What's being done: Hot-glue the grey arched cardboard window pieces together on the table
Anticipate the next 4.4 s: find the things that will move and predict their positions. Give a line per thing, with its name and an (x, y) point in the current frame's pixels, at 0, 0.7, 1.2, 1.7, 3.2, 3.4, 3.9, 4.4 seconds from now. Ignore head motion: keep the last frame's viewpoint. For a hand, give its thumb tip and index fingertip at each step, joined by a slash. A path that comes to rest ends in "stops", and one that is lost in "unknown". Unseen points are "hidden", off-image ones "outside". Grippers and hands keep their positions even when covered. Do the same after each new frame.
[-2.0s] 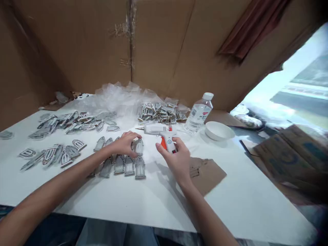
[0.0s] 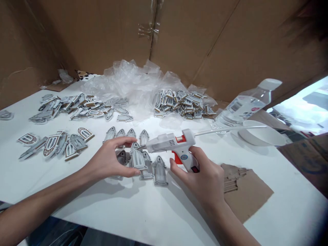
grey arched window piece: (137, 156) (135, 152) (135, 154) (136, 154) (133, 145) stops
left hand: (138, 170)/(137, 141) (137, 164)/(135, 136) (137, 166)/(136, 138) (137, 167)/(136, 139) (136, 158)/(134, 133) stops

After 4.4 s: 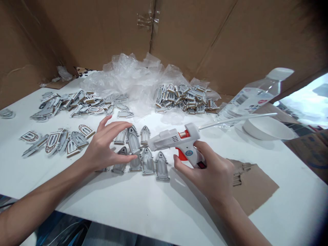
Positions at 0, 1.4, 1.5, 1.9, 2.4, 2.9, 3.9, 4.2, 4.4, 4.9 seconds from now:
white hot glue gun with red trigger: (182, 140) (197, 129) (201, 129) (205, 127) (211, 128) (207, 128) (198, 130) stops
grey arched window piece: (133, 140) (137, 142) (139, 143) (158, 136) (162, 141) stops
grey arched window piece: (111, 131) (111, 131) (111, 131) (111, 131) (111, 131) (111, 131) (111, 131) (111, 131) (111, 131) (103, 156)
left hand: (136, 152)/(134, 127) (138, 155)/(137, 127) (140, 157)/(140, 129) (159, 151)/(158, 124) (165, 153)/(164, 130) (138, 137)/(139, 115) (93, 175)/(112, 128) (109, 142)/(117, 120) (110, 141)/(119, 121) (98, 177)/(118, 145)
right hand: (180, 154)/(191, 150) (188, 143)/(201, 143) (190, 142)/(202, 143) (193, 142)/(205, 145) (199, 145)/(212, 147) (196, 144)/(207, 145) (188, 141)/(199, 141) stops

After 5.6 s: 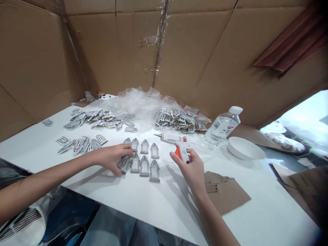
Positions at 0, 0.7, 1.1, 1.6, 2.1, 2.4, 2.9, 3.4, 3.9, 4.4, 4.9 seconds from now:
grey arched window piece: (145, 146) (145, 146) (145, 146) (145, 146) (145, 146) (145, 146) (145, 146) (146, 148) (136, 162) (145, 166) (156, 174)
grey arched window piece: (124, 163) (125, 143) (126, 142) (136, 143) (147, 125) (173, 107) hidden hidden hidden hidden hidden
left hand: (119, 172)/(132, 158) (124, 151)/(132, 141) (125, 150)/(132, 141) (133, 151)/(142, 141) (146, 133)/(153, 123) (177, 110)/(177, 106) (158, 118)/(161, 108) (145, 155)/(151, 144) (132, 174)/(143, 156) (145, 179)/(154, 158) (156, 188)/(165, 169)
right hand: (171, 151)/(182, 153) (171, 152)/(180, 154) (172, 152)/(181, 155) (174, 153)/(183, 154) (177, 152)/(185, 155) (180, 152)/(189, 155) (180, 152)/(188, 156) (175, 152)/(183, 153) stops

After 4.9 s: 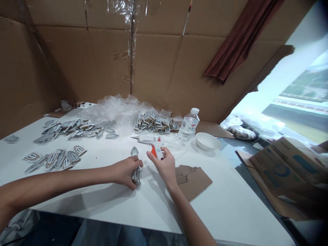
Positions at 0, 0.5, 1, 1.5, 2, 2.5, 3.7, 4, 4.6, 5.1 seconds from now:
white hot glue gun with red trigger: (154, 143) (156, 142) (157, 143) (157, 143) (158, 143) (156, 144) (147, 148) (150, 143) (151, 144) (152, 145)
grey arched window piece: (136, 174) (136, 153) (137, 150) (139, 147) (144, 110) hidden hidden hidden hidden hidden
left hand: (135, 188)/(143, 168) (134, 162)/(141, 148) (135, 157)/(141, 147) (137, 154)/(144, 145) (149, 110)/(148, 107) (141, 108)/(141, 106) (47, 167)/(65, 146) (48, 166)/(66, 147) (49, 167)/(62, 149) (43, 179)/(65, 153)
right hand: (149, 153)/(157, 152) (150, 151)/(158, 152) (151, 151)/(159, 152) (151, 152)/(159, 153) (152, 152)/(161, 154) (151, 152)/(159, 154) (142, 155)/(153, 153) (146, 150)/(156, 149) (147, 148)/(157, 151) (90, 154)/(80, 141)

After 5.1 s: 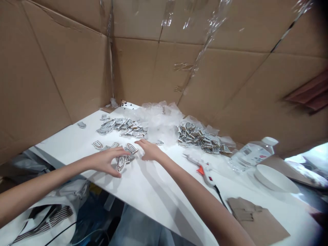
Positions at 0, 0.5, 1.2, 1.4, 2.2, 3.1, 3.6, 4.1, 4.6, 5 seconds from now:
grey arched window piece: (121, 164) (140, 169) (149, 166) stops
grey arched window piece: (131, 148) (135, 149) (158, 166) (158, 166) hidden (158, 166) stops
grey arched window piece: hidden hidden hidden (134, 156) (141, 165) stops
grey arched window piece: hidden hidden hidden hidden (124, 158) (142, 155) (172, 168) (169, 168) stops
grey arched window piece: hidden hidden hidden hidden hidden (118, 140) (134, 153) (128, 166) (123, 163) (123, 163)
left hand: (120, 175)/(131, 154) (147, 157)/(145, 170) (137, 163)/(141, 149) (131, 163)/(137, 146) (120, 159)/(130, 145) (119, 145)/(125, 137) (137, 154)/(139, 150) (136, 165)/(136, 165) (124, 156)/(131, 151) (129, 154)/(130, 145)
right hand: (143, 159)/(135, 143) (137, 155)/(132, 147) (158, 165)/(157, 158) (159, 164)/(158, 158) (152, 162)/(151, 155) (141, 151)/(140, 150) (168, 159)/(168, 159) (165, 159)/(166, 159) (163, 159)/(162, 155) (159, 158)/(158, 154)

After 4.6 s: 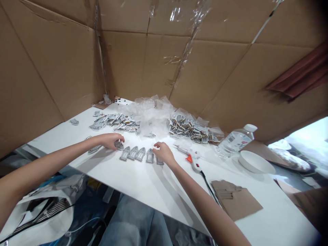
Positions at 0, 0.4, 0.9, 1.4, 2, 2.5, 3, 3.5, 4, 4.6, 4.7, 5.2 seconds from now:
grey arched window piece: (140, 154) (140, 154) (140, 154) (140, 154) (140, 154) (140, 154) (140, 154) (140, 154) (140, 154) (140, 154) (130, 154) hidden
grey arched window piece: (150, 156) (150, 156) (150, 156) (150, 156) (150, 156) (150, 156) (150, 156) (150, 156) (150, 156) (140, 154) hidden hidden
grey arched window piece: (133, 153) (133, 153) (133, 153) (133, 153) (133, 153) (133, 153) (133, 153) (133, 153) (133, 153) (133, 153) (124, 154) hidden
grey arched window piece: (160, 160) (160, 160) (160, 160) (160, 160) (160, 160) (160, 160) (150, 156) (149, 155) (149, 156) (158, 155) stops
grey arched window piece: (125, 154) (125, 154) (125, 154) (125, 154) (125, 154) (125, 154) (125, 154) (125, 154) (125, 154) (125, 154) (125, 154) (133, 158)
grey arched window piece: hidden hidden hidden hidden hidden (101, 151) (105, 151) (105, 151) (105, 151) (105, 151) (106, 152) (125, 154)
grey arched window piece: (90, 139) (90, 139) (90, 139) (90, 139) (90, 139) (90, 139) (91, 138) (96, 146) (92, 144) (95, 145) (99, 145) (118, 147)
small brown cardboard scrap: hidden (118, 154) (118, 154) (114, 153) (132, 146) (145, 140) stops
left hand: (117, 148)/(124, 143) (121, 146)/(123, 138) (116, 143)/(117, 136) (105, 153)/(107, 143) (106, 150)/(109, 140) (95, 152)/(110, 146) (95, 140)/(95, 137) (95, 152)/(98, 147) (96, 139)/(97, 142) (102, 147)/(101, 140) (105, 153)/(107, 142) (129, 164)/(135, 154)
right hand: (154, 149)/(154, 146) (150, 149)/(150, 145) (135, 154)/(136, 147) (114, 156)/(116, 153) (141, 142)/(142, 138) (145, 146)/(146, 142) (153, 148)/(153, 144) (150, 150)/(151, 146) (149, 149)/(150, 146) (136, 156)/(134, 145) (129, 161)/(125, 150) (142, 169)/(136, 157)

